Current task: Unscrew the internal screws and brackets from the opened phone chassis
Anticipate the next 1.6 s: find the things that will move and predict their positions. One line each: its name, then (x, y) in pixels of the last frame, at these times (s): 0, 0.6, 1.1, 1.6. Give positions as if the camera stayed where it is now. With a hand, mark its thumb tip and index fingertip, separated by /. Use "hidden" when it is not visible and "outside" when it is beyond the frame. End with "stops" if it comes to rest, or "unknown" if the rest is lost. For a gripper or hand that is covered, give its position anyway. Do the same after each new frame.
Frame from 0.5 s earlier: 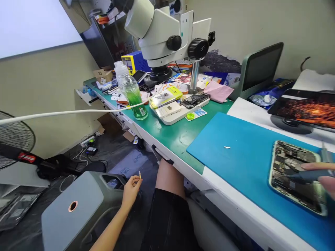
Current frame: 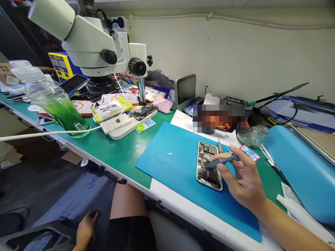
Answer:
dark blue-grey precision screwdriver: (219, 162) (219, 157) stops
left hand: (98, 208)/(94, 207) (104, 208)/(100, 207) stops
right hand: (220, 164)/(229, 146) (218, 159)/(227, 141) (212, 160)/(224, 137) (214, 159)/(222, 138)

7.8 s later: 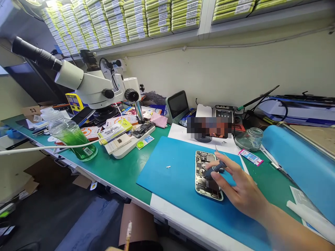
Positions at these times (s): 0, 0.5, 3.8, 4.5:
dark blue-grey precision screwdriver: (214, 169) (212, 167) (211, 163) (213, 163)
right hand: (216, 171)/(213, 153) (213, 170)/(212, 151) (210, 165)/(214, 145) (211, 167)/(214, 148)

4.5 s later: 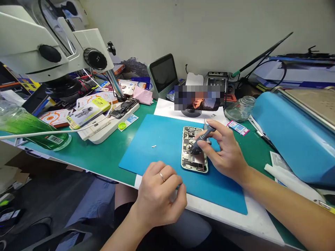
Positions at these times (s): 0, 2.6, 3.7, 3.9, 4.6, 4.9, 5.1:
dark blue-grey precision screwdriver: (202, 137) (204, 141) (194, 144) (194, 145) (192, 146) stops
right hand: (199, 142)/(204, 121) (201, 144)/(204, 123) (192, 151)/(192, 133) (193, 152)/(192, 133) (192, 151)/(188, 133) (194, 151)/(188, 133) (189, 153)/(185, 135)

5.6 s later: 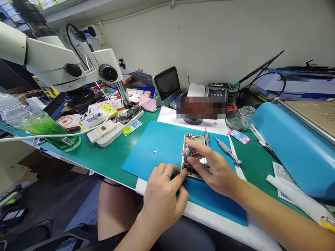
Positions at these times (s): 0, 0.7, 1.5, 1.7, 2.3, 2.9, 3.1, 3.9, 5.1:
dark blue-grey precision screwdriver: (189, 153) (196, 152) (199, 150) (199, 151) (200, 149) (196, 153) stops
small silver metal bracket: (155, 151) (155, 151) (156, 151) hidden hidden hidden hidden (183, 160) (182, 159)
left hand: (179, 181)/(188, 168) (163, 169)/(171, 162) (153, 150)/(154, 153) (152, 150)/(153, 153) (183, 163)/(184, 167) (183, 164)/(185, 167) (182, 162)/(185, 165) (181, 162)/(186, 162) (177, 158)/(184, 158)
right hand: (190, 159)/(184, 142) (195, 157)/(197, 138) (198, 155)/(200, 136) (198, 155)/(201, 136) (200, 154)/(199, 135) (196, 156)/(192, 138) (196, 157)/(192, 138) (196, 157)/(192, 138) (197, 156)/(196, 137)

